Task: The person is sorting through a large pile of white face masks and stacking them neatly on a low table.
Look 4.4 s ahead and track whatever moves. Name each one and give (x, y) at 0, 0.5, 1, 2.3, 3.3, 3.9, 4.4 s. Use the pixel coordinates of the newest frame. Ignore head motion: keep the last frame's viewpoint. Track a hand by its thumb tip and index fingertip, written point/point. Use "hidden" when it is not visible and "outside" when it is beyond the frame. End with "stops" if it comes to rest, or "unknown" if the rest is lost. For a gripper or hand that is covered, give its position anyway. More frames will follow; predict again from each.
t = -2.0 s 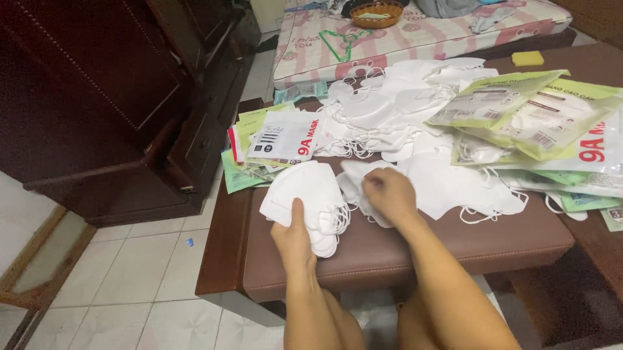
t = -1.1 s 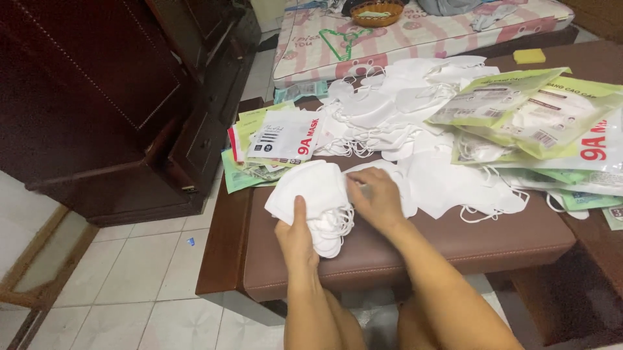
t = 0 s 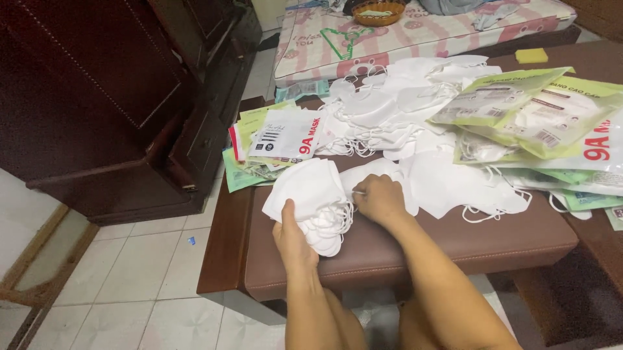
white face mask: (370, 178) (357, 172) (309, 189) hidden hidden hidden hidden
white face mask: hidden hidden (390, 182) (435, 157) (444, 167) stops
white face mask: hidden hidden hidden (378, 189) (370, 186) (314, 191) (309, 190)
left hand: (288, 198)/(292, 201) (299, 196)/(298, 199) (290, 196)/(290, 199) (294, 195)/(287, 198) (297, 195)/(291, 196) (293, 191)/(304, 193) (293, 193)/(292, 194)
right hand: (357, 194)/(358, 189) (356, 179)/(354, 175) (345, 195)/(339, 187) (428, 152)/(457, 116) (378, 185)/(373, 183) (327, 212)/(319, 205) (370, 204)/(366, 184)

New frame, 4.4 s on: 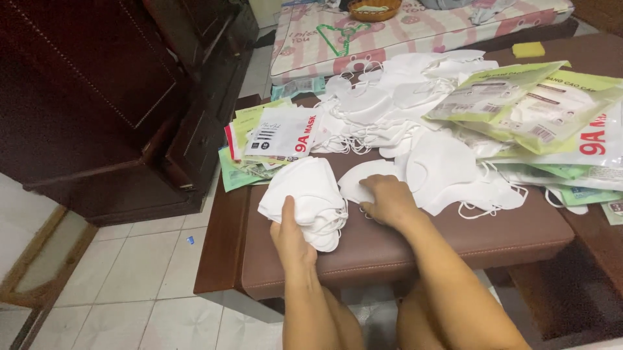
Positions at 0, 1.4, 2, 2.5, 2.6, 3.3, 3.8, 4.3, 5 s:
stack of white face masks: (305, 200) (306, 200) (306, 203) (307, 203) (311, 205) (322, 206) (311, 203) (326, 203) (328, 205)
white face mask: (368, 182) (308, 196) (309, 196) (310, 196) (314, 197) hidden hidden hidden hidden
white face mask: hidden (370, 187) (367, 182) (376, 168) (371, 164) (324, 200) (311, 198) hidden hidden
white face mask: hidden hidden hidden (364, 186) (364, 186) (364, 186) (366, 179) (358, 169) (326, 201)
left hand: (287, 193)/(287, 194) (296, 197)/(299, 196) (283, 199)/(288, 198) (278, 197)/(286, 195) (268, 194)/(285, 190) (313, 199)/(309, 198) (291, 195)/(292, 197) (311, 193)/(308, 195) (318, 195)/(301, 197)
right hand: (365, 203)/(362, 182) (312, 222)/(311, 200) (364, 208)/(362, 191) (383, 167)/(380, 167) (379, 165)/(375, 163) (347, 196)/(341, 193) (363, 201)/(363, 196) (364, 175)/(363, 173) (360, 188)/(357, 182)

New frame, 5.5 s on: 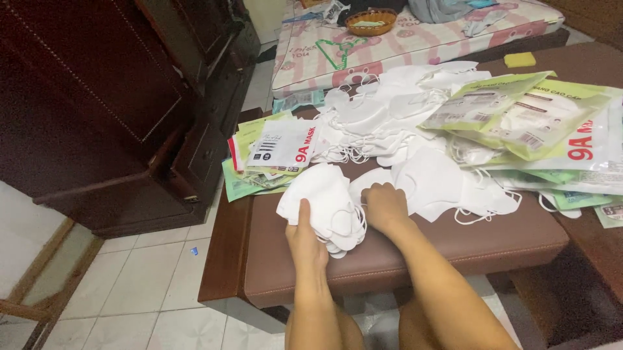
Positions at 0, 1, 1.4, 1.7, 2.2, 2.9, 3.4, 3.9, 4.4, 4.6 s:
stack of white face masks: (321, 206) (321, 211) (325, 211) (321, 212) (320, 211) (284, 209) (290, 211) (315, 218) stops
small stack of white face masks: hidden hidden hidden hidden hidden (334, 214) (339, 193) (352, 191) (360, 192) (360, 192)
white face mask: (370, 184) (316, 203) hidden hidden hidden hidden hidden hidden hidden hidden
white face mask: hidden (367, 188) (369, 184) (365, 186) (316, 200) (279, 203) hidden hidden hidden hidden
left hand: (305, 196)/(299, 197) (311, 201)/(286, 203) (310, 204)/(269, 192) (307, 205)/(265, 196) (309, 204)/(274, 193) (269, 215)/(224, 218) (273, 212)/(232, 210) (301, 210)/(267, 193) (305, 214)/(304, 197) (305, 216)/(312, 211)
right hand: (364, 207)/(364, 202) (365, 194)/(363, 182) (366, 204)/(365, 195) (376, 190)/(372, 176) (338, 206)/(326, 192) (344, 200)/(348, 179) (327, 227)/(325, 207) (357, 221)/(360, 200) (362, 186)/(375, 180) (364, 194)/(376, 180)

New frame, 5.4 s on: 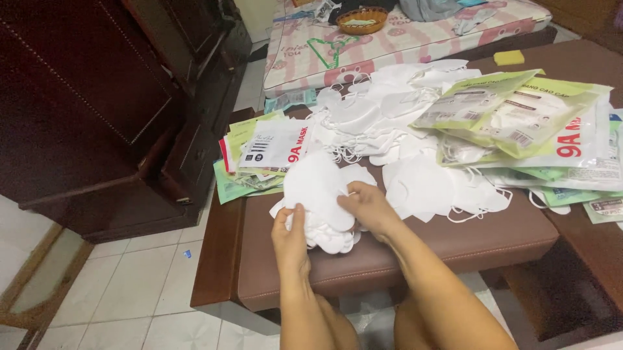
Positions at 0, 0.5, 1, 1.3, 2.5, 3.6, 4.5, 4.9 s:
stack of white face masks: (316, 220) (317, 222) (307, 217) (310, 217) (317, 215) (308, 211) (320, 214) (317, 214)
white face mask: (317, 190) (317, 198) (304, 207) (308, 208) hidden hidden hidden hidden
white face mask: hidden hidden (345, 189) (349, 191) (315, 203) (305, 204) hidden hidden
white face mask: hidden hidden hidden hidden (353, 179) (355, 173) (321, 190) (335, 172)
left hand: (298, 208)/(302, 209) (302, 205)/(310, 217) (296, 208)/(285, 206) (303, 212)/(291, 209) (297, 204)/(298, 202) (295, 207)/(283, 205) (304, 203)/(297, 200) (300, 203)/(296, 200)
right hand: (340, 198)/(341, 197) (338, 211)/(342, 213) (357, 190)/(360, 186) (353, 198)/(376, 172) (344, 196)/(343, 201) (377, 169)/(379, 165) (349, 185)/(347, 186) (365, 173)/(361, 172)

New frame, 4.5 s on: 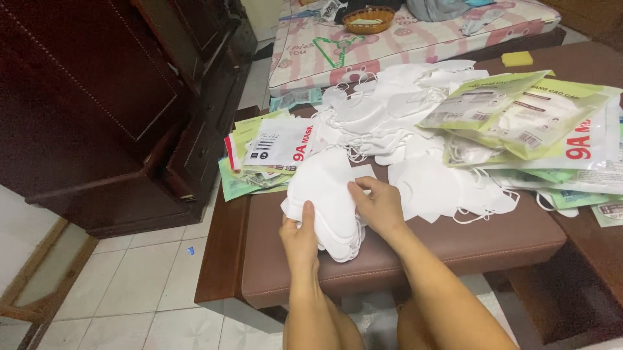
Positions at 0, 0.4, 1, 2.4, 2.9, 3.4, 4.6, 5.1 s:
stack of white face masks: (324, 214) (321, 214) (293, 203) (292, 203) (295, 203) (308, 208) stops
white face mask: (325, 190) (340, 172) (287, 197) hidden hidden hidden hidden hidden
white face mask: hidden hidden (350, 192) (287, 198) hidden hidden hidden hidden
white face mask: hidden hidden hidden (346, 194) (353, 155) (305, 202) hidden hidden
white face mask: hidden hidden hidden hidden hidden (345, 189) (309, 203) (309, 206)
left hand: (309, 203)/(301, 200) (304, 203)/(300, 200) (275, 204)/(271, 204) (280, 202)/(270, 204) (289, 203)/(275, 205) (300, 203)/(287, 205) (294, 198)/(288, 204) (305, 200)/(290, 206)
right hand: (353, 186)/(352, 186) (370, 173)/(366, 172) (368, 182)/(377, 175) (359, 200)/(366, 186) (373, 168)/(374, 165) (349, 186)/(353, 184) (336, 192)/(339, 190) (356, 196)/(363, 178)

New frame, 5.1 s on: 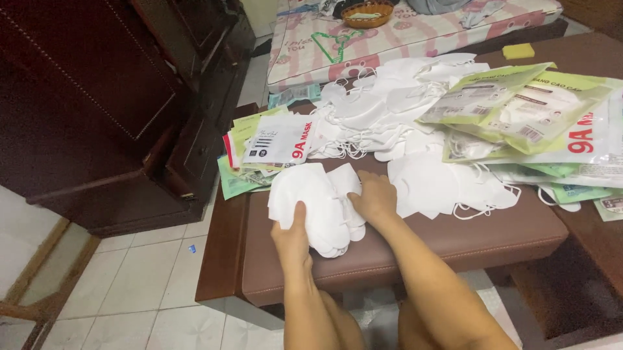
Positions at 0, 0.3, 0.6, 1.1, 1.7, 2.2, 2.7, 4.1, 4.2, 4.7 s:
stack of white face masks: (309, 209) (309, 211) (304, 208) (311, 210) (311, 213) (311, 213) (305, 211) (296, 210) (298, 210) (317, 215)
white face mask: (345, 189) (346, 181) (348, 160) (318, 188) (317, 189) (316, 191) (343, 165) (292, 205) hidden hidden
white face mask: hidden hidden hidden hidden hidden hidden hidden (342, 195) (349, 190) (370, 150)
left hand: (302, 198)/(288, 205) (302, 204)/(282, 204) (296, 200)/(287, 202) (299, 199)/(293, 194) (288, 200)/(296, 195) (283, 201)/(297, 192) (290, 201)/(290, 201) (282, 202)/(278, 199) (285, 202)/(279, 198) (306, 211)/(298, 199)
right hand: (353, 194)/(361, 175) (363, 177)/(364, 171) (372, 161)/(373, 158) (341, 182)/(342, 175) (344, 180)/(339, 181) (344, 181)/(339, 182) (374, 165)/(366, 161) (354, 196)/(362, 182) (364, 191)/(370, 178) (396, 156)/(397, 151)

